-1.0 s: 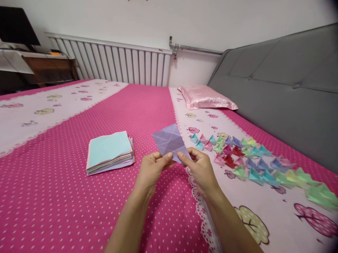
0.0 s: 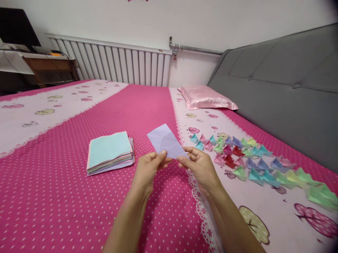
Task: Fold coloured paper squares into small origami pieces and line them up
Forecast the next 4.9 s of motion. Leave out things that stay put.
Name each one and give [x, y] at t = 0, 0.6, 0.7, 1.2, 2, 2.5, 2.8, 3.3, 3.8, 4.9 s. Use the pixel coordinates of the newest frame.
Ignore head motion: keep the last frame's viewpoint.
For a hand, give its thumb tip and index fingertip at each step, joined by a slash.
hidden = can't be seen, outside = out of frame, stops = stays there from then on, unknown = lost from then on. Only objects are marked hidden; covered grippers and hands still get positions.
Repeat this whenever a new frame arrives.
purple origami paper: [166, 143] [164, 143] [165, 143] [174, 145] [190, 159] [172, 159] [170, 156] [171, 149] [173, 149] [170, 144]
left hand: [169, 151]/[170, 158] [164, 148]/[165, 155] [164, 148]/[165, 155] [171, 154]/[170, 165] [167, 147]/[171, 149] [168, 151]/[171, 155] [163, 149]/[169, 150] [168, 153]/[175, 151] [181, 160]/[181, 154] [171, 154]/[171, 159]
right hand: [178, 156]/[179, 149] [180, 157]/[179, 152] [179, 158]/[180, 153] [183, 157]/[183, 146] [187, 157]/[188, 154] [182, 161]/[178, 153] [180, 164]/[175, 158] [179, 158]/[178, 158] [180, 154]/[187, 153] [188, 148]/[187, 147]

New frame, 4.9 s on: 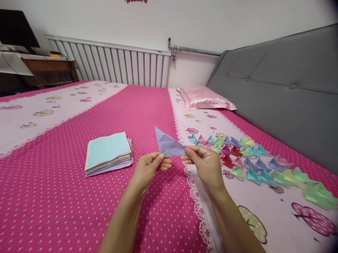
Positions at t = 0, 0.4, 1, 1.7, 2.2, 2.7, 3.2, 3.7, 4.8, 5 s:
purple origami paper: [168, 145] [168, 143] [175, 157] [180, 157] [184, 162] [187, 160] [177, 162] [173, 159] [182, 165] [183, 168]
left hand: [169, 154]/[169, 160] [164, 152]/[162, 153] [167, 153]/[168, 159] [171, 155]/[171, 162] [174, 151]/[171, 151] [187, 167]/[182, 144] [172, 159]/[173, 143] [172, 157]/[169, 141] [177, 158]/[180, 172] [179, 160]/[181, 171]
right hand: [186, 148]/[185, 147] [186, 151]/[186, 151] [190, 151]/[186, 147] [176, 163]/[175, 151] [175, 159]/[174, 150] [189, 157]/[186, 148] [186, 158]/[174, 146] [183, 163]/[177, 151] [185, 151]/[183, 152] [185, 150]/[183, 152]

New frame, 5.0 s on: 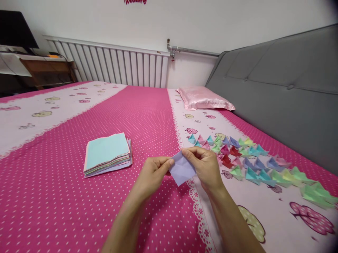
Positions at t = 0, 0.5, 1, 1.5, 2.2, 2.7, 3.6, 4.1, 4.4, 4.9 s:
purple origami paper: [182, 168] [173, 165] [168, 159] [165, 157] [166, 158] [166, 158] [173, 161] [175, 162] stops
left hand: [178, 160]/[180, 172] [177, 160]/[175, 169] [170, 155]/[171, 160] [165, 153]/[168, 157] [166, 152]/[169, 156] [165, 150]/[169, 156] [169, 154]/[177, 162] [170, 154]/[179, 163] [169, 154]/[179, 164] [178, 161]/[179, 169]
right hand: [184, 150]/[182, 152] [176, 156]/[175, 156] [179, 154]/[178, 156] [184, 160]/[176, 150] [180, 161]/[174, 153] [177, 166]/[173, 153] [179, 165]/[171, 159] [176, 160]/[176, 160] [176, 159]/[181, 158] [176, 160]/[185, 150]

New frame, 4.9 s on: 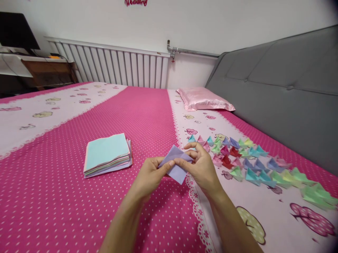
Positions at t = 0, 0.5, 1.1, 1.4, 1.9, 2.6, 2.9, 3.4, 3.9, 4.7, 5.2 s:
purple origami paper: [176, 164] [175, 164] [172, 164] [172, 165] [176, 173] [169, 161] [145, 233] outside hidden hidden hidden
left hand: [178, 162]/[179, 170] [176, 161]/[175, 167] [172, 157]/[172, 165] [171, 157]/[170, 169] [174, 159]/[173, 165] [183, 175]/[176, 171] outside unknown
right hand: [176, 160]/[185, 150] [176, 161]/[178, 156] [178, 159]/[178, 153] [179, 159]/[176, 153] [181, 160]/[182, 161] [186, 169]/[188, 164] outside/[158, 237] unknown

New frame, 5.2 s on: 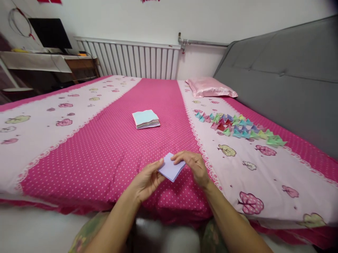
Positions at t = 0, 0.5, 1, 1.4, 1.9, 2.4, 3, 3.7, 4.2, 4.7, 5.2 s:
purple origami paper: [171, 167] [166, 163] [168, 162] [168, 161] [169, 161] [171, 163] [171, 163] [168, 167] [169, 171] [173, 178] [167, 167]
left hand: [164, 160]/[169, 159] [160, 160]/[164, 159] [162, 159]/[166, 158] [162, 158]/[166, 156] [162, 158]/[166, 157] [165, 159]/[170, 159] [172, 160]/[175, 162] [168, 158]/[169, 164] [171, 161]/[171, 168] [178, 172]/[174, 175] [170, 160]/[170, 163]
right hand: [184, 157]/[174, 164] [176, 168]/[169, 160] [177, 162]/[172, 156] [178, 162]/[173, 155] [177, 164]/[172, 157] [171, 163]/[169, 160] [171, 159]/[177, 151] [170, 160]/[176, 167] [171, 160]/[170, 160] [170, 161]/[172, 164] [171, 159]/[172, 162]

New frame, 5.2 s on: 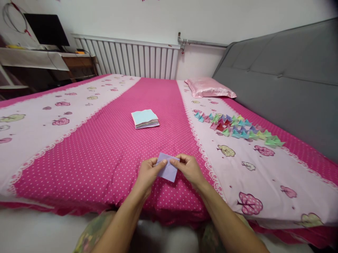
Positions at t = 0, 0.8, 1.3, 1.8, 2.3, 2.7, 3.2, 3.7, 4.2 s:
purple origami paper: [167, 167] [168, 169] [165, 164] [171, 163] [169, 159] [167, 157] [173, 164] [174, 169] [173, 170]
left hand: [170, 161]/[170, 163] [169, 160]/[170, 163] [161, 159]/[166, 158] [167, 162]/[168, 160] [168, 161]/[166, 159] [167, 160]/[164, 158] [173, 164]/[171, 162] [176, 168]/[172, 164] [174, 166]/[171, 165]
right hand: [171, 160]/[172, 163] [172, 159]/[177, 167] [170, 166]/[170, 161] [175, 157]/[174, 154] [175, 157]/[176, 150] [177, 153]/[172, 154] [178, 153]/[177, 155] [173, 160]/[173, 157] [173, 158]/[173, 156]

